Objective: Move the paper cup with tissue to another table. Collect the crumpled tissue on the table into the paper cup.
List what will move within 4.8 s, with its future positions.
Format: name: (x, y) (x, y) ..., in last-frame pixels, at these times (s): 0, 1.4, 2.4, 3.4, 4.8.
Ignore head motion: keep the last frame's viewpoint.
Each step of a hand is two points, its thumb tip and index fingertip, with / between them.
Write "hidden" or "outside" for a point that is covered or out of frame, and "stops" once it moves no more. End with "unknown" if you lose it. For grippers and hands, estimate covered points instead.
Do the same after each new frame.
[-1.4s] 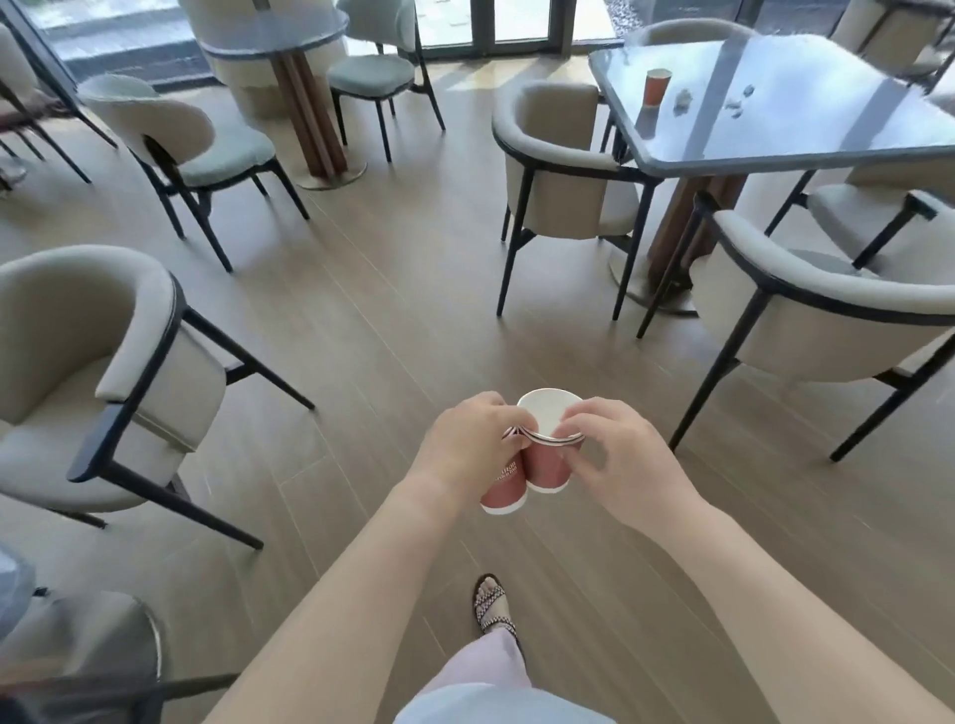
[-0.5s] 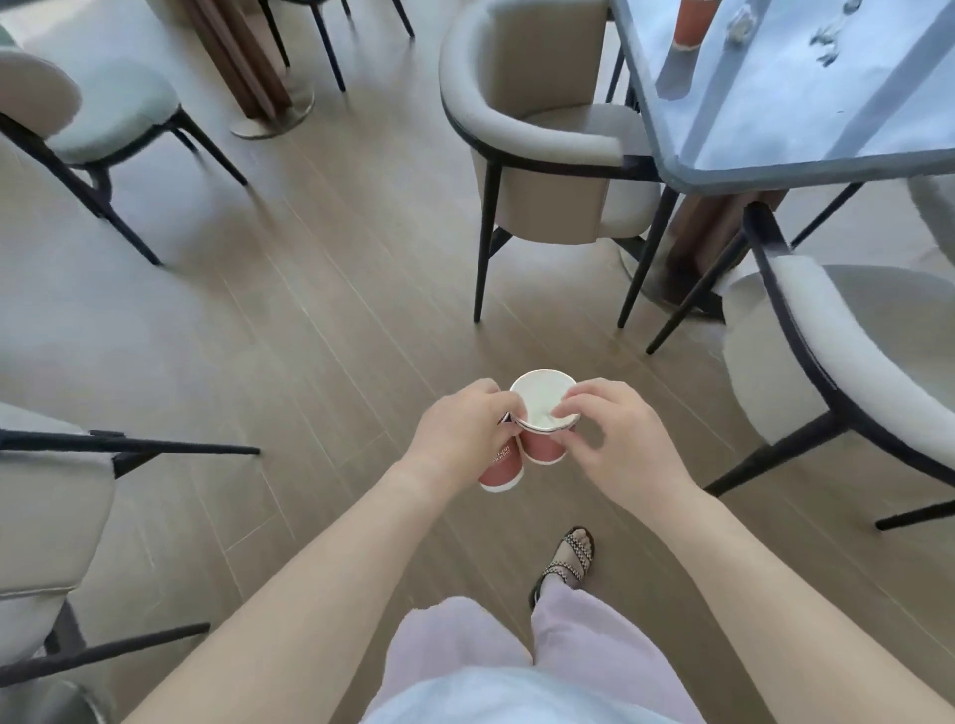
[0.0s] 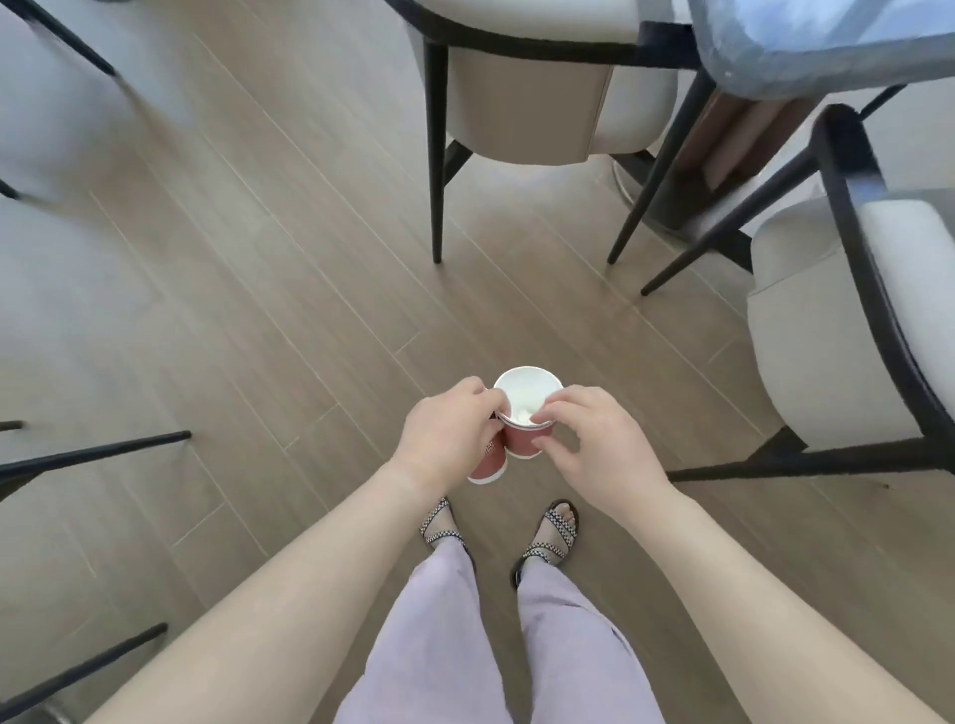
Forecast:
red paper cup stack with tissues: (488, 460) (470, 385) (450, 344) (356, 255) outside
red paper cup stack: (527, 409) (499, 390) (496, 348) (494, 249) outside
small white tissue wad: hidden (532, 402) (492, 360) hidden hidden
left hand: (500, 409)/(505, 403) (487, 398)/(487, 395) (472, 359)/(479, 353) (358, 221)/(386, 130) outside
right hand: (542, 440)/(535, 422) (532, 405)/(528, 394) (503, 370)/(492, 359) (483, 278)/(470, 253) outside

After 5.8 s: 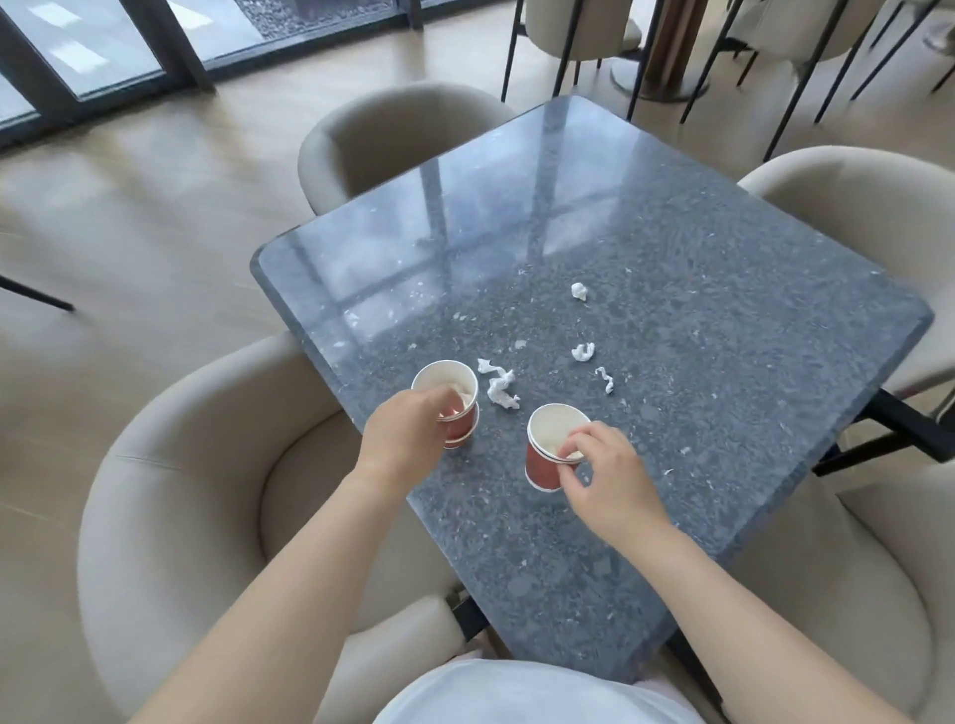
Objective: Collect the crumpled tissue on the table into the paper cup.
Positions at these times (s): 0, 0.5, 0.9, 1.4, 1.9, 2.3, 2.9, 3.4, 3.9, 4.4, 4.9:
red paper cup stack with tissues: (449, 397) (550, 452) (539, 452) (526, 453) (526, 453) (526, 453) (559, 453) (552, 434) (537, 436) stops
red paper cup stack: (555, 445) (593, 460) (586, 450) stops
large crumpled tissue: (498, 384) (498, 384) (498, 384) (498, 384) (498, 384) (498, 384) (498, 384) (498, 384) (499, 385) (498, 404) (494, 400)
tiny white tissue scrap: hidden hidden hidden (673, 470) (664, 469) (656, 422) (603, 415) hidden hidden hidden hidden
left hand: (434, 421)/(457, 402) (548, 485)/(560, 473) (617, 489)/(612, 432) (620, 497)/(615, 425) (627, 494)/(616, 422) (617, 465)/(600, 396) (578, 481)/(548, 400) (580, 461)/(543, 386) (516, 376)/(507, 363) (506, 397)/(504, 375) (514, 388)/(507, 381)
right hand: (565, 465)/(563, 461) (611, 485)/(605, 481) (662, 460)/(660, 451) (674, 472)/(672, 466) (667, 463)/(671, 470) (660, 416)/(663, 422) (610, 417)/(613, 415) (611, 411)/(608, 407) (600, 373)/(596, 363) (611, 378)/(576, 354) (606, 365)/(594, 362)

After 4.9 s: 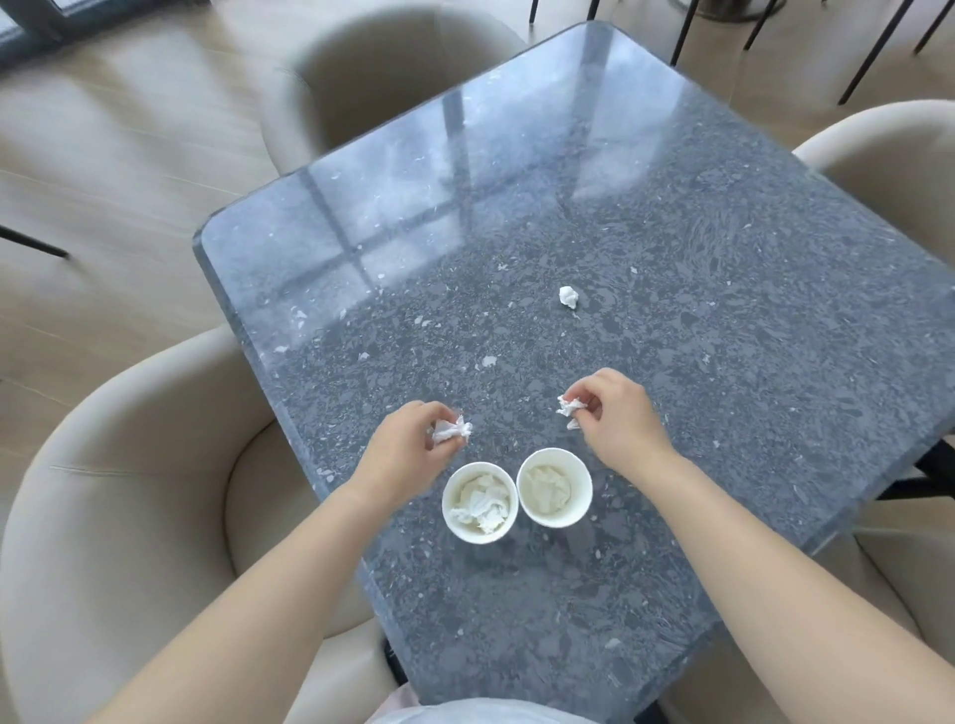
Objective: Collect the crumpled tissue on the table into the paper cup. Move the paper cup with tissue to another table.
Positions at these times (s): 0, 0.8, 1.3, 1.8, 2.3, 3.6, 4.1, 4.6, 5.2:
red paper cup stack with tissues: (479, 502) (491, 502) (499, 448) (507, 362) (515, 367) (496, 347) (545, 381) (587, 448) (771, 646)
red paper cup stack: (554, 487) (549, 479) (551, 431) (554, 364) (561, 365) (562, 358) (612, 382) (684, 458) outside
large crumpled tissue: (451, 430) (492, 478) hidden hidden hidden hidden hidden hidden hidden
left hand: (462, 435)/(456, 423) (501, 542)/(499, 465) (504, 483)/(505, 413) (525, 402)/(515, 309) (531, 390)/(527, 335) (497, 374)/(501, 355) (547, 387)/(549, 374) (598, 461)/(597, 431) (743, 669)/(800, 666)
right hand: (580, 408)/(566, 404) (554, 522)/(549, 495) (569, 474)/(552, 464) (551, 381)/(559, 370) (581, 308)/(578, 292) (565, 392)/(556, 371) (624, 400)/(617, 393) (704, 505)/(692, 481) outside

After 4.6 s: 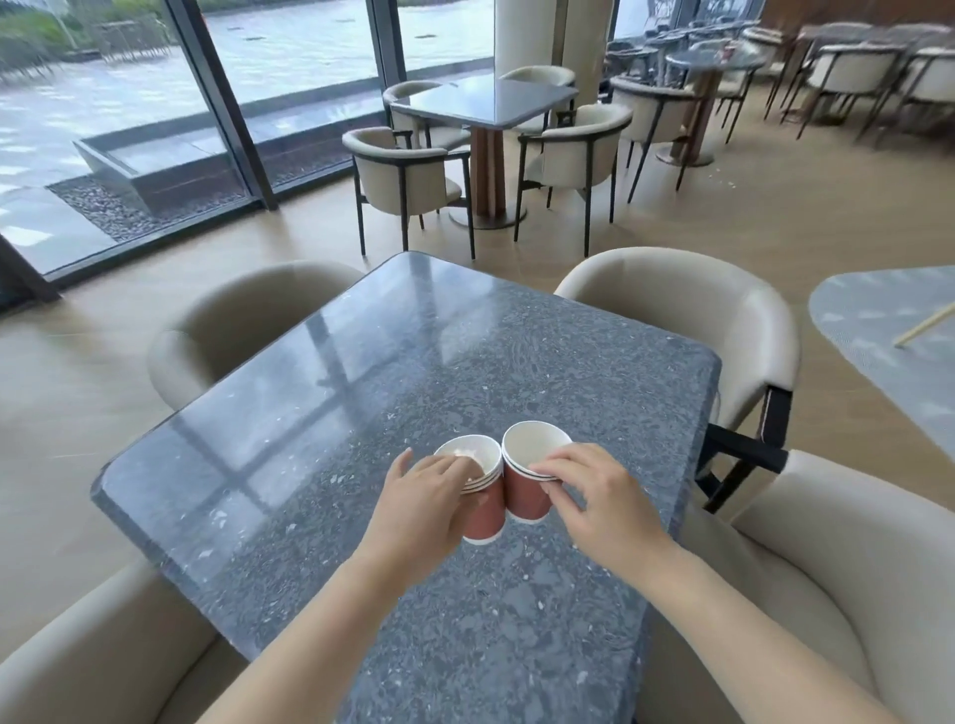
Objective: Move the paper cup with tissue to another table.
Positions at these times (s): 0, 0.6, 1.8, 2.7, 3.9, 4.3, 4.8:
red paper cup stack with tissues: (475, 488) (605, 544) hidden hidden hidden hidden hidden
red paper cup stack: (533, 470) (686, 568) hidden hidden hidden hidden hidden
left hand: (479, 487)/(475, 473) (592, 559)/(616, 540) unknown
right hand: (546, 485)/(532, 473) (712, 602)/(695, 581) unknown

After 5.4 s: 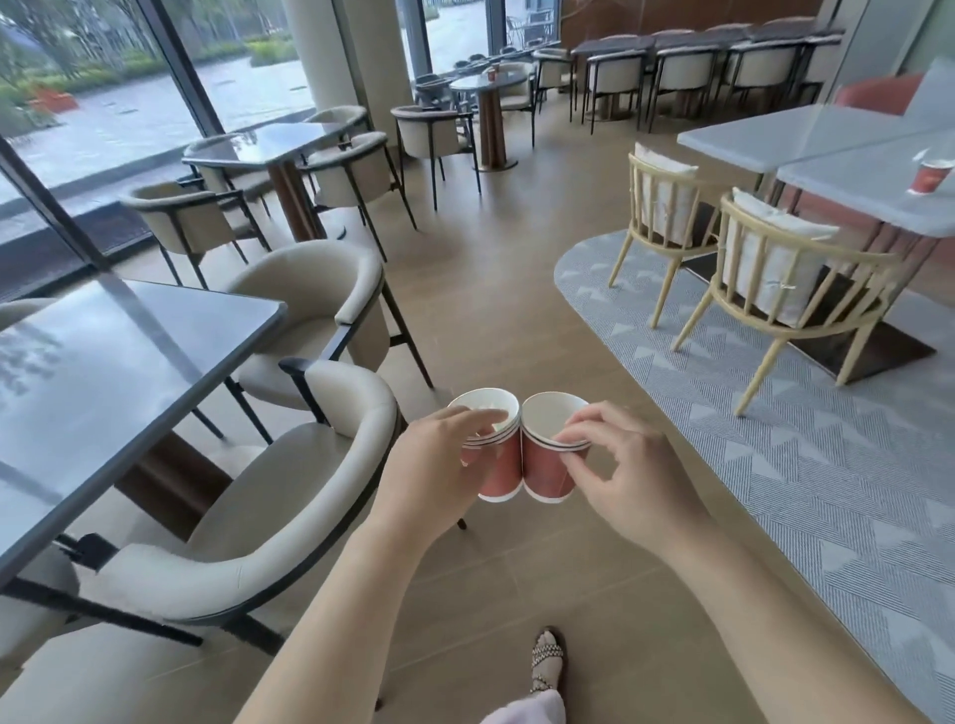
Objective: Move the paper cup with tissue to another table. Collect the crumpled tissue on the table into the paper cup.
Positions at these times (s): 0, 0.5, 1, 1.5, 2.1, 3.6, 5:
red paper cup stack with tissues: (491, 443) (659, 275) (842, 235) outside outside outside outside
red paper cup stack: (552, 445) (699, 298) (875, 274) outside outside outside outside
left hand: (489, 449)/(509, 418) (656, 288)/(674, 265) (831, 253)/(846, 244) outside outside outside outside
right hand: (565, 453)/(558, 444) (706, 295)/(709, 289) (881, 270)/(891, 265) outside outside outside outside

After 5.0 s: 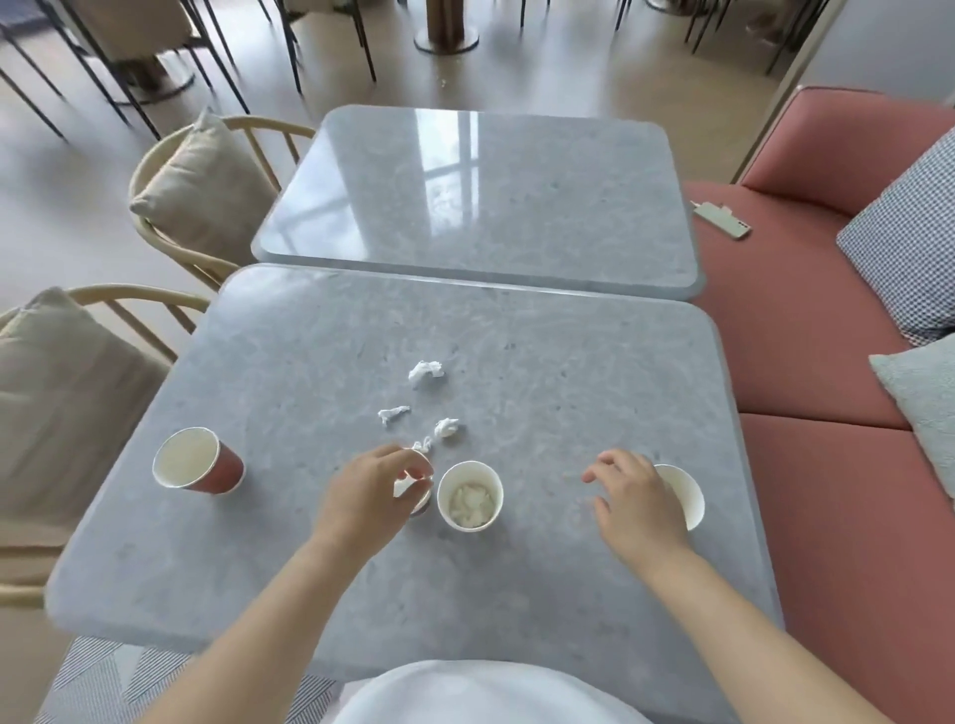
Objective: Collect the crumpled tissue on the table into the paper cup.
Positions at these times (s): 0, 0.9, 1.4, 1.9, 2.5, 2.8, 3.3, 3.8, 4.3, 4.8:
red paper cup stack with tissues: (413, 482) (387, 482) (387, 482) (387, 482) (387, 482) (387, 482) (375, 474) (300, 433) (223, 440) (273, 439)
red paper cup: (679, 497) (591, 484) (521, 422) (267, 399) (225, 436) (216, 447) (216, 447) (216, 447) hidden hidden
red paper cup: (198, 461) (198, 461) (198, 461) (198, 461) (198, 452) (211, 415) (251, 414) (267, 440) hidden hidden
left hand: (425, 481)/(431, 481) (534, 485)/(537, 480) (494, 461)/(502, 424) (272, 438)/(264, 400) (196, 473)/(205, 471) (211, 430)/(215, 437) (240, 441)/(255, 438) (248, 465)/(262, 420) (243, 481)/(239, 414) (288, 463)/(284, 388)
right hand: (602, 492)/(586, 473) (590, 543)/(586, 530) (533, 439)/(522, 449) (307, 429)/(296, 429) (282, 464)/(271, 463) (318, 464)/(307, 452) (342, 489)/(367, 441) (293, 449)/(301, 390) (218, 463)/(226, 400) (322, 476)/(334, 406)

